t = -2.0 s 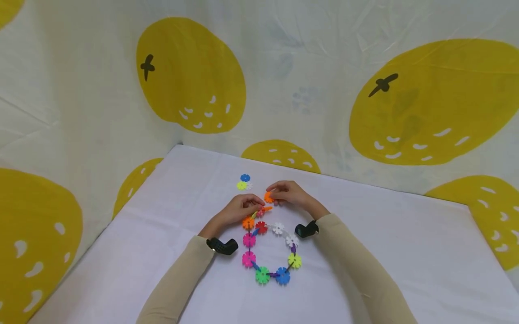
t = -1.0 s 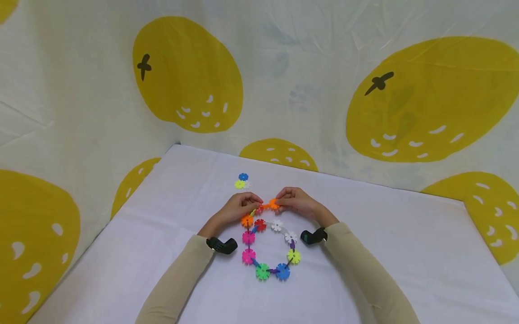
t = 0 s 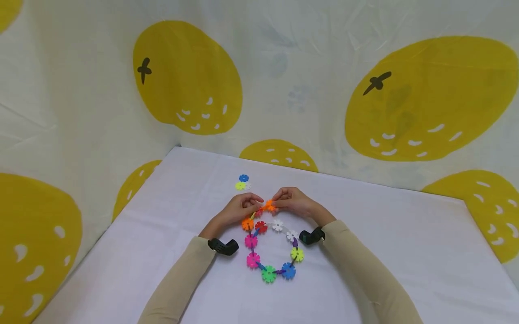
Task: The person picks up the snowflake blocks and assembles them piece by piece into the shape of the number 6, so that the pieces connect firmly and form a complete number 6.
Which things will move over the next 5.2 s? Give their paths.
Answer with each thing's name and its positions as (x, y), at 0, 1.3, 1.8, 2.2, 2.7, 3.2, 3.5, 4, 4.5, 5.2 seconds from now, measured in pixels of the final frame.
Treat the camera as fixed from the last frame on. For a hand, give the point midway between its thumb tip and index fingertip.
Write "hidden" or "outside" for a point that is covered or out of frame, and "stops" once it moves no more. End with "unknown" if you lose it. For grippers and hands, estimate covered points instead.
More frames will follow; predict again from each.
orange snowflake block: (270, 206) (262, 212) stops
yellow snowflake block: (241, 185) (241, 185) (241, 185) (241, 185) (240, 185) (243, 186) (248, 187) (252, 188) (254, 189) (266, 196)
blue snowflake block: (243, 178) (243, 178) (243, 178) (243, 178) (243, 178) (246, 178) (251, 179) (257, 184) stops
right hand: (278, 203) (263, 196) (255, 185) (250, 181) (247, 183) (250, 187) (256, 187) (258, 189) (260, 190) (272, 195)

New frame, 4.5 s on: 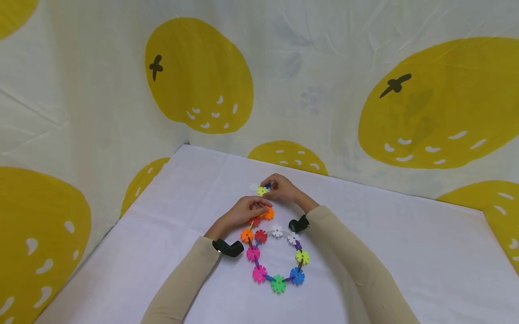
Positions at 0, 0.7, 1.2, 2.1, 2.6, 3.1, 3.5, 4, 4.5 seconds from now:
yellow snowflake block: (262, 191) (274, 198) (277, 205) (277, 209) (277, 210) stops
right hand: (268, 192) (281, 197) (285, 207) (287, 213) (285, 213) (283, 213) (282, 210) (277, 191) (271, 184)

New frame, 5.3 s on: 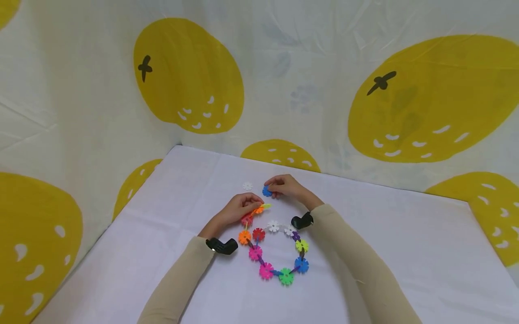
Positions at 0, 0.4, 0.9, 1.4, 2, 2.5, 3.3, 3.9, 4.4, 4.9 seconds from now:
orange snowflake block: (259, 210) (259, 210) (259, 210) (259, 210) (258, 209) (257, 211) (251, 213) (248, 217) stops
yellow snowflake block: (266, 206) (266, 206) (266, 206) (266, 206) (265, 206) (264, 206) (259, 208) (255, 212) stops
blue snowflake block: (267, 191) (272, 197) (275, 202) (274, 205) (271, 204) (271, 205) (265, 206) (262, 210) stops
right hand: (271, 188) (277, 193) (281, 199) (280, 203) (277, 202) (276, 202) (272, 202) (265, 198) (262, 192) (252, 184)

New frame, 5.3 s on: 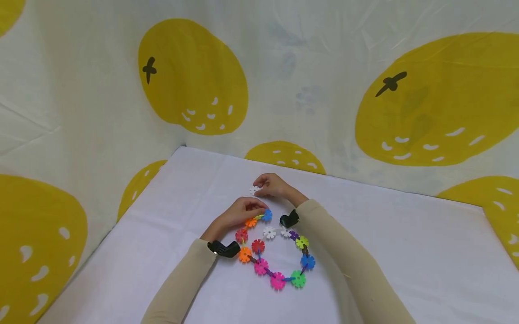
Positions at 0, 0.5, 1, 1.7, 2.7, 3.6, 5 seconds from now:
chain of colorful snowflake blocks: (274, 254) (273, 253) (272, 251) (270, 253) (267, 253) (267, 252) (300, 227)
orange snowflake block: (251, 223) (252, 221) (250, 220) (250, 220) (249, 218) (248, 217) (300, 195)
yellow snowflake block: (259, 218) (259, 217) (257, 215) (258, 214) (257, 212) (255, 210) (308, 194)
blue snowflake block: (267, 215) (267, 214) (266, 212) (265, 211) (264, 211) (262, 208) (316, 196)
white snowflake block: (254, 190) (263, 193) (270, 201) (277, 210) (272, 211) (270, 208) (321, 200)
right hand: (259, 190) (268, 194) (276, 203) (284, 213) (279, 216) (277, 213) (329, 204)

